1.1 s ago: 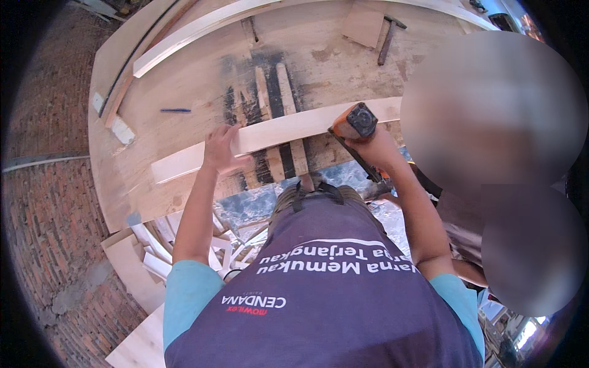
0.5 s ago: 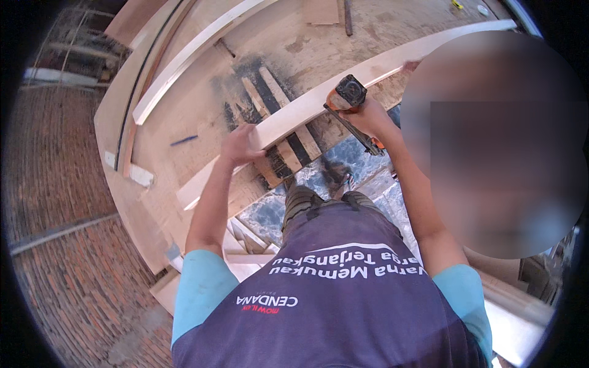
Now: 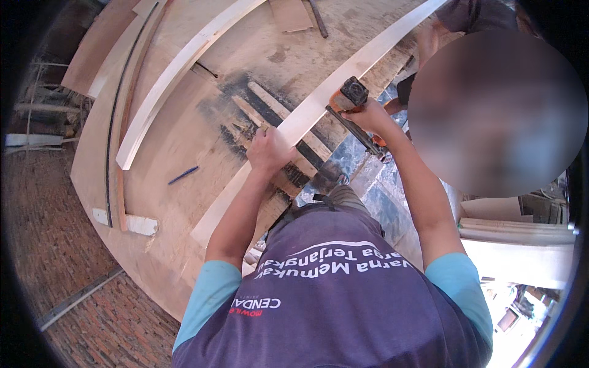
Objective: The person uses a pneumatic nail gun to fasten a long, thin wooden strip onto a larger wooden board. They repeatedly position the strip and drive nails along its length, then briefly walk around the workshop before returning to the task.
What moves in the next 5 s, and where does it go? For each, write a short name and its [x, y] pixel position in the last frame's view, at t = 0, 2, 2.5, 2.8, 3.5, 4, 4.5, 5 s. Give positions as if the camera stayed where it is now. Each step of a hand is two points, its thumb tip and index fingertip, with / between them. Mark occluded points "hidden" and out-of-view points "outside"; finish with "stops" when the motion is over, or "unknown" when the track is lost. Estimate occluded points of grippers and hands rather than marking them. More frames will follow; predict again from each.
long pale wooden beam with thin facing strip: [324, 96] [338, 83] [327, 91] [326, 93] [325, 96] [327, 96] [314, 106] [308, 111]
left hand: [293, 150]/[274, 136] [304, 138]/[287, 119] [306, 137]/[289, 119] [308, 137]/[290, 118] [308, 137]/[291, 119] [307, 142]/[287, 116] [275, 167]/[258, 143] [273, 165]/[257, 146]
right hand: [345, 116]/[349, 107] [342, 117]/[346, 119] [334, 122]/[340, 122] [334, 123]/[339, 122] [341, 117]/[347, 117] [344, 120]/[348, 117] [337, 121]/[340, 114] [334, 121]/[337, 115]

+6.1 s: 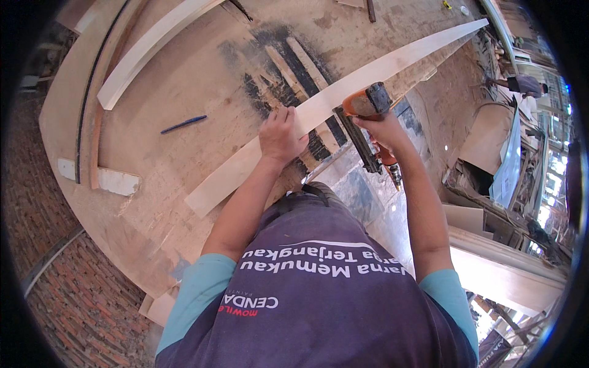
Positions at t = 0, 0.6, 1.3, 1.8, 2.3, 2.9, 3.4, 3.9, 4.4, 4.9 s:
orange pneumatic nail gun: [366, 112] [357, 118] [346, 115] [351, 115] [334, 131] [332, 132] [317, 140] [301, 153] stops
long pale wooden beam with thin facing strip: [341, 92] [341, 92] [330, 92] [337, 88] [329, 98] [324, 102] [319, 105] [314, 108] [316, 109] [309, 110]
left hand: [303, 136]/[292, 110] [304, 137]/[293, 110] [248, 176]/[233, 146] [245, 170]/[232, 144] [252, 172]/[239, 144] [253, 172]/[240, 145] [256, 172]/[242, 143] [255, 172]/[242, 145] [231, 189]/[211, 155] [216, 202]/[203, 174]
right hand: [354, 120]/[358, 113] [345, 131]/[351, 121] [341, 130]/[344, 115] [341, 130]/[343, 118] [322, 148]/[327, 138] [319, 147]/[326, 135] [306, 157]/[313, 144] [290, 172]/[298, 151] [291, 172]/[297, 151] [290, 168]/[299, 146]

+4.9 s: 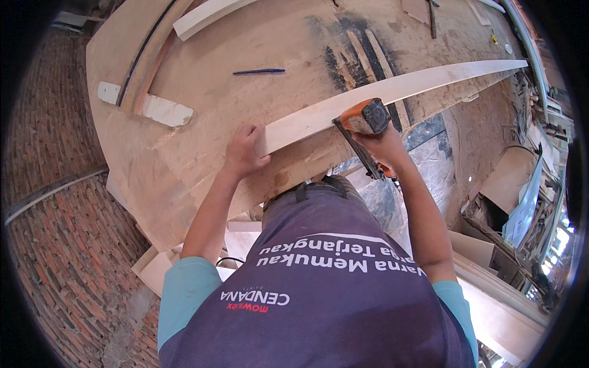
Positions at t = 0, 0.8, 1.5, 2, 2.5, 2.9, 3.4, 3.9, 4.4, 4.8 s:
orange pneumatic nail gun: [364, 123] [346, 133] [329, 138] [322, 132] [324, 136] [331, 143] [295, 159] [292, 159] [298, 157] [357, 136]
long pale wooden beam with thin facing strip: [377, 92] [370, 99] [367, 101] [362, 101] [358, 103] [363, 101] [362, 102] [360, 102] [363, 103] [370, 98]
left hand: [266, 157]/[262, 126] [269, 158]/[266, 128] [272, 158]/[267, 128] [258, 160]/[252, 129] [253, 162]/[250, 131] [261, 160]/[256, 133] stops
right hand: [354, 137]/[364, 121] [336, 144]/[344, 130] [322, 153]/[325, 139] [320, 151]/[325, 135] [319, 153]/[324, 136] [319, 156]/[325, 139] [287, 173]/[292, 159] [284, 175]/[292, 160] [287, 170]/[294, 154] [341, 144]/[349, 136]

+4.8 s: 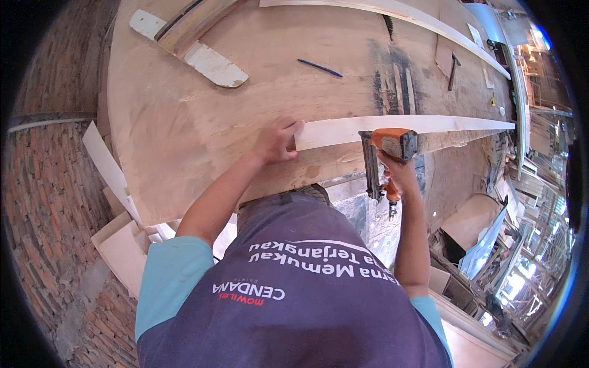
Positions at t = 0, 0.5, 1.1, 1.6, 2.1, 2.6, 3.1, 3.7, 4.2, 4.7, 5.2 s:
orange pneumatic nail gun: [388, 151] [357, 152] [354, 150] [394, 197] [427, 229] [459, 279] [468, 252] [493, 196] [501, 165] [499, 138] [490, 123]
long pale wooden beam with thin facing strip: [400, 124] [404, 125] [432, 129] [447, 132] [470, 137] [470, 137] [482, 119] [482, 119] [493, 125] [497, 119] [503, 116]
left hand: [294, 149]/[301, 123] [290, 151]/[296, 124] [281, 148]/[287, 119] [291, 135]/[291, 115] [413, 187]/[416, 185] [453, 161]/[457, 157] [474, 122]/[475, 106] [466, 119]/[469, 106] [473, 128]/[474, 118] [484, 132]/[483, 121] [488, 137]/[483, 122]
right hand: [376, 154]/[380, 150] [344, 160]/[351, 147] [339, 160]/[346, 151] [382, 202]/[388, 198] [417, 235]/[427, 225] [451, 281]/[462, 281] [463, 251]/[464, 253] [489, 198]/[492, 197] [498, 166]/[498, 166] [494, 139]/[497, 133] [485, 121]/[484, 118]

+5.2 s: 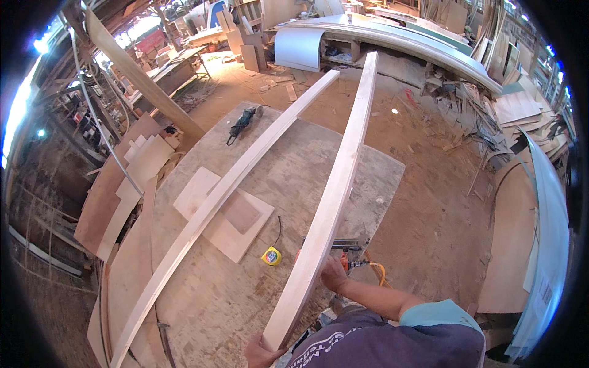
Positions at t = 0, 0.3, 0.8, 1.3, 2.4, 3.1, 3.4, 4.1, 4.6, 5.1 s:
orange pneumatic nail gun: [339, 254] [333, 252] [315, 258] stops
long pale wooden beam with thin facing strip: [320, 235] [306, 227] [282, 238] [277, 261] [270, 263] [248, 231] stops
left hand: [286, 349]/[266, 331] [289, 344]/[270, 331] [281, 343]/[260, 341] [272, 347]/[256, 343] [265, 333]/[244, 324] [381, 320]/[372, 315] [409, 292]/[401, 292] [415, 215]/[409, 217] [434, 224]/[428, 229] [439, 218]/[434, 221]
right hand: [320, 273]/[317, 267] [315, 270]/[312, 259] [301, 300]/[303, 288] [328, 326]/[329, 317] [391, 342]/[390, 340] [486, 311]/[486, 312] [498, 300]/[497, 300] [509, 168]/[506, 166] [537, 111]/[523, 96] [548, 113]/[533, 95]

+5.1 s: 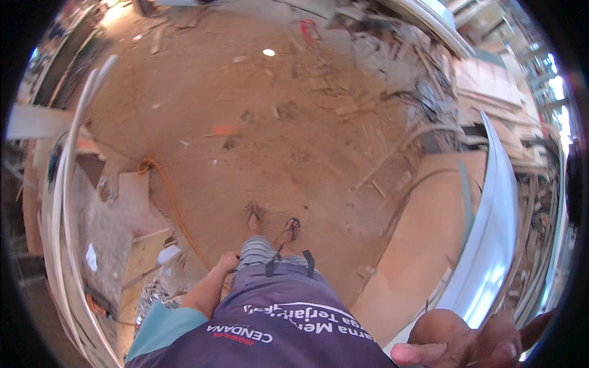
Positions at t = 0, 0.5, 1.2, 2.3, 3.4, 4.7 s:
left hand: [243, 259]/[241, 258] [220, 261]/[220, 261] [223, 251]/[221, 249] [276, 258]/[277, 259] [274, 260]/[275, 260] [253, 275]/[256, 275]

